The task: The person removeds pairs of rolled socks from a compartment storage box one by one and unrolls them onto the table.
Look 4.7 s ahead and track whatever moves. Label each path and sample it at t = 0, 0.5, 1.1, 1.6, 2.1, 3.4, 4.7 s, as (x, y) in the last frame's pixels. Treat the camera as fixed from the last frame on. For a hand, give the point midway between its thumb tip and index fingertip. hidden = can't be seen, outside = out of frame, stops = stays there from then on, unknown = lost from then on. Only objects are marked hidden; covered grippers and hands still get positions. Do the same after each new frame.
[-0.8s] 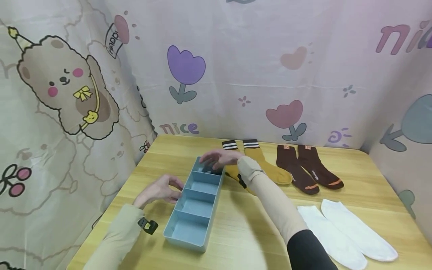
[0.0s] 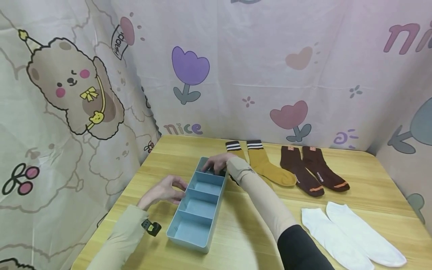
blue compartment storage box: (199, 202) (198, 204) (194, 197) (189, 193) stops
gray ankle sock: (213, 170) (214, 170) (216, 164) (230, 188) (249, 212) (257, 219) (257, 232)
left hand: (181, 195) (181, 194) (175, 190) (176, 181) (232, 204) (242, 214) (246, 239)
right hand: (204, 174) (205, 175) (206, 163) (218, 183) (237, 206) (257, 221) (257, 219)

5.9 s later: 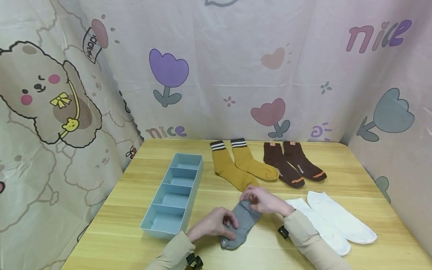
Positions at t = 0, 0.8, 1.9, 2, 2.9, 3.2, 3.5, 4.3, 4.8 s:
gray ankle sock: (242, 223) (240, 223) (238, 224) (237, 225) (227, 223) (226, 220) (227, 218) (252, 209) (261, 217)
left hand: (231, 237) (218, 228) (220, 212) (219, 211) (209, 202) (211, 199) (213, 196) (227, 192) (236, 204)
right hand: (242, 207) (250, 216) (252, 230) (251, 232) (239, 238) (237, 233) (236, 226) (267, 222) (276, 226)

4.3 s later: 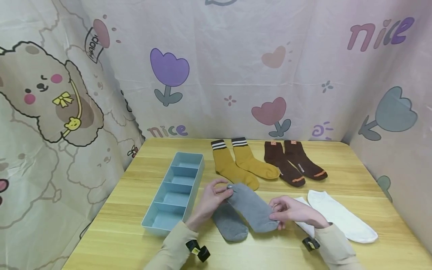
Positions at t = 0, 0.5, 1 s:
gray ankle sock: (252, 208) (261, 216) (261, 218)
left hand: (227, 190) (236, 203) (232, 199)
right hand: (267, 220) (276, 224) (277, 213)

